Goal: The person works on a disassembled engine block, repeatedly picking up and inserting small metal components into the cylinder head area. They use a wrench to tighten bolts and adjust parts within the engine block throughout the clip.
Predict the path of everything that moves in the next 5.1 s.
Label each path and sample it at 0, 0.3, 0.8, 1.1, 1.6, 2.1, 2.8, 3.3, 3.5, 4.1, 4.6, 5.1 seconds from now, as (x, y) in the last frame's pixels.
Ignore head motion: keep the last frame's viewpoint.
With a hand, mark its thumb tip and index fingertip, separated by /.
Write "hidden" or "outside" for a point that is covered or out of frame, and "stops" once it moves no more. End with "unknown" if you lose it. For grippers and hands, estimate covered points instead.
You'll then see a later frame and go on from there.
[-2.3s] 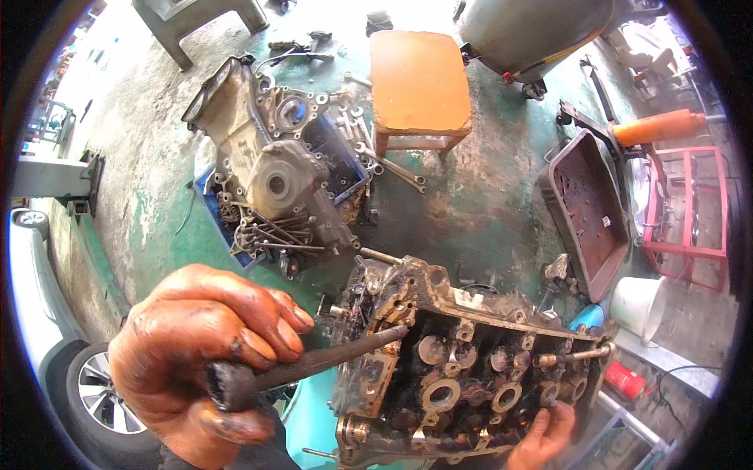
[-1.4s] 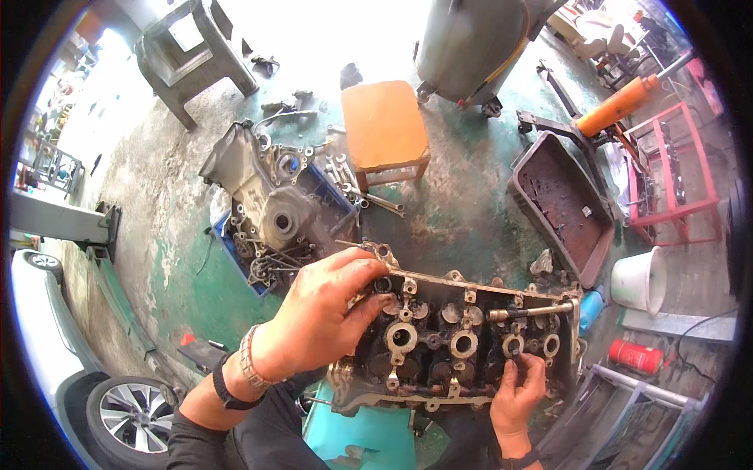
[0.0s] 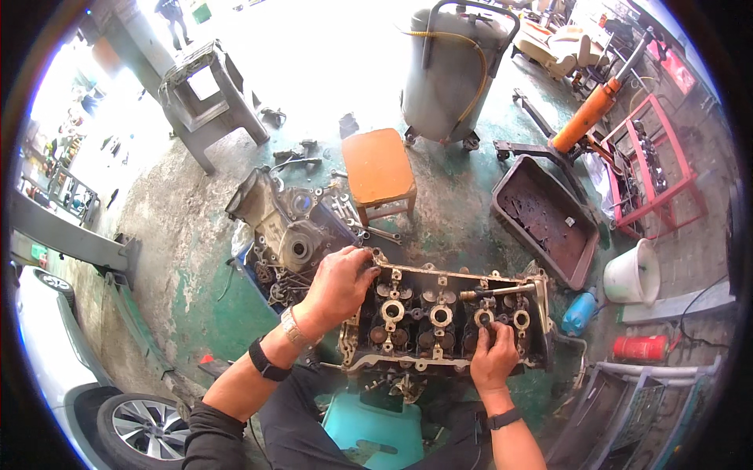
long dark metal rod tool: (373, 261) (372, 263) (381, 252) (370, 269) (359, 284) (349, 298) hidden hidden hidden hidden hidden (284, 290)
left hand: (374, 271)/(371, 257) (374, 269)/(371, 253) (385, 256)/(377, 253) (375, 278)/(368, 273) (371, 288)/(370, 274) (358, 307)/(340, 291) (377, 307)/(360, 304) (379, 306)/(363, 303) (379, 306)/(363, 303) (380, 306)/(364, 302) (364, 294)/(359, 300) (287, 294)/(288, 298)
right hand: (485, 329)/(493, 325) (484, 329)/(493, 325) (485, 327)/(493, 323) (485, 328)/(493, 324) (482, 327)/(492, 323) (483, 326)/(492, 321) (491, 321)/(499, 317) (493, 318)/(501, 314) (493, 318)/(502, 314) (494, 318)/(502, 314) (499, 319)/(506, 317) (506, 329)/(513, 324)

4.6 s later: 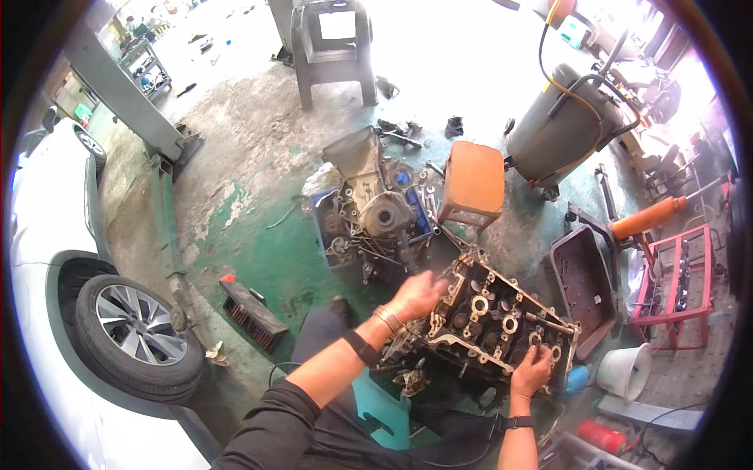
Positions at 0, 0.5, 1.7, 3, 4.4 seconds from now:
long dark metal rod tool: hidden (348, 247) (358, 256) (509, 271) (514, 288)
left hand: (446, 282)/(434, 285) (350, 252)/(347, 255) (349, 246)/(346, 252) (511, 253)/(508, 247) (516, 296)/(511, 288)
right hand: (535, 348)/(540, 349) (537, 358)/(543, 357) (536, 365)/(541, 363) (524, 344)/(531, 346) (526, 345)/(532, 347)

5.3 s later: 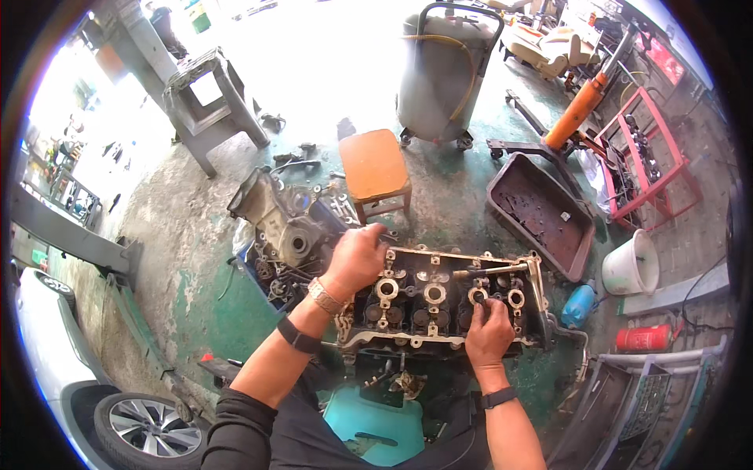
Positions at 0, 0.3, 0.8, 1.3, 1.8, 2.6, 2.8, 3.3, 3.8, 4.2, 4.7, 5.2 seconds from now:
long dark metal rod tool: (387, 239) (295, 245) (283, 276) (301, 276) (297, 280) (267, 254) (266, 242) (293, 269) (315, 277) (325, 265) (382, 263) (408, 260)
left hand: (383, 244)/(386, 232) (297, 246)/(296, 241) (279, 281)/(278, 282) (289, 270)/(284, 272) (284, 269)/(279, 270) (258, 247)/(254, 245) (252, 237)/(250, 232) (270, 255)/(268, 244) (300, 267)/(297, 256) (302, 253)/(302, 243) (358, 254)/(357, 241) (410, 269)/(405, 258)
right hand: (479, 304)/(488, 302) (481, 306)/(490, 304) (495, 309)/(502, 306) (511, 318)/(516, 313) (501, 324)/(506, 317) (475, 303)/(484, 301) (470, 298)/(479, 295) (538, 316)/(535, 310) (562, 290)/(560, 287) (518, 313)/(534, 305) (512, 315)/(526, 308) (521, 316)/(531, 311)

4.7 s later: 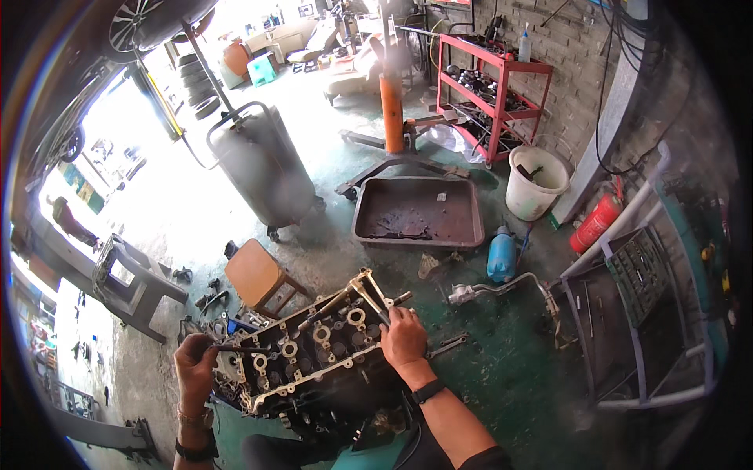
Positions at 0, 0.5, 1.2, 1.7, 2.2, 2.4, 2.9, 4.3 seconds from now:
long dark metal rod tool: (235, 348) (232, 339) (251, 326) (264, 322) (281, 309) (288, 304) stops
ratchet wrench with extension and socket: (361, 284) (365, 280) (375, 269) stops
left hand: (216, 349)/(211, 342) (235, 344)/(231, 339) (247, 328)/(241, 321) (267, 322)/(262, 315) (286, 314)/(280, 311) (291, 309)/(286, 308) (291, 305)/(287, 304) (295, 310)/(290, 309)
right hand: (382, 327)/(390, 314) (391, 323)/(397, 313) (403, 314)/(411, 303) stops

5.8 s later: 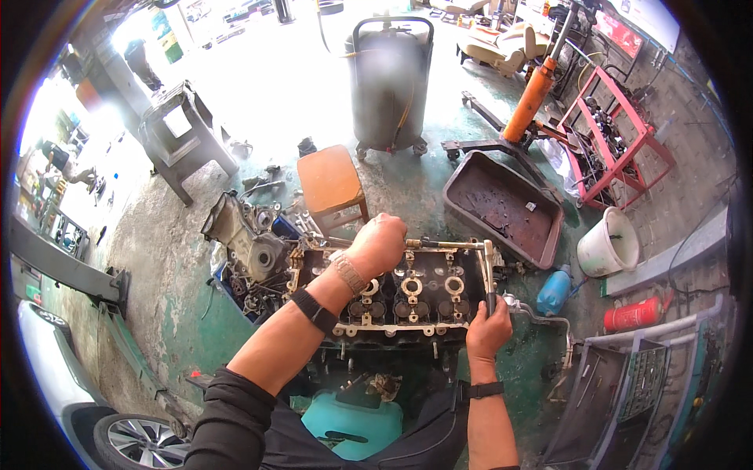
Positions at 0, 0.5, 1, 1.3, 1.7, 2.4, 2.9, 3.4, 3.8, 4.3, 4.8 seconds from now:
long dark metal rod tool: (404, 233) hidden hidden hidden (394, 249) (289, 252) (223, 301) (219, 323) (218, 335) (213, 344) (222, 342)
ratchet wrench with extension and socket: (487, 247) (488, 248) (487, 247) (486, 248) (487, 248) (487, 248) (479, 250) (343, 279) (323, 272) (341, 278) (337, 284)
left hand: (396, 245)/(391, 245) (383, 243)/(380, 243) (388, 238)/(384, 240) (392, 249)/(384, 251) (392, 262)/(387, 255) (294, 255)/(291, 248) (219, 306)/(218, 304) (220, 326)/(220, 324) (221, 334)/(222, 333) (216, 342)/(217, 342) (224, 344)/(224, 343)
right hand: (483, 303)/(496, 297) (483, 303)/(495, 297) (483, 303)/(496, 297) (484, 302)/(497, 296) (483, 303)/(496, 297) (484, 304)/(497, 297) (494, 314)/(505, 303) (402, 339)/(410, 318) (336, 334)/(354, 308) (320, 338)/(348, 307) (335, 339)/(363, 312)

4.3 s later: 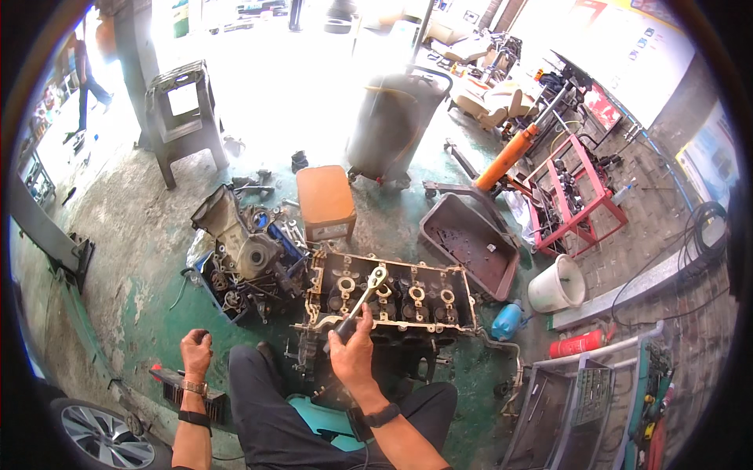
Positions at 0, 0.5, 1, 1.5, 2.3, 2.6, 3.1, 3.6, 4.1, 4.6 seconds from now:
long dark metal rod tool: (202, 335) (212, 334) (212, 296) (249, 286) (248, 291) (245, 290) (242, 244) (406, 234) (426, 255) (428, 256)
left hand: (207, 333)/(207, 333) (215, 336)/(214, 335) (213, 297)/(211, 296) (244, 295)/(243, 292) (240, 291)/(242, 290) (237, 294)/(237, 286) (236, 236)/(233, 234) (407, 226)/(400, 221) (426, 257)/(423, 248) (427, 261)/(424, 252)
right hand: (333, 333)/(364, 306) (352, 333)/(378, 311) (433, 307)/(446, 294) (448, 311)/(460, 300) (437, 318)/(446, 308) (426, 314)/(436, 303) (415, 303)/(425, 294) (409, 301)/(418, 294) stops

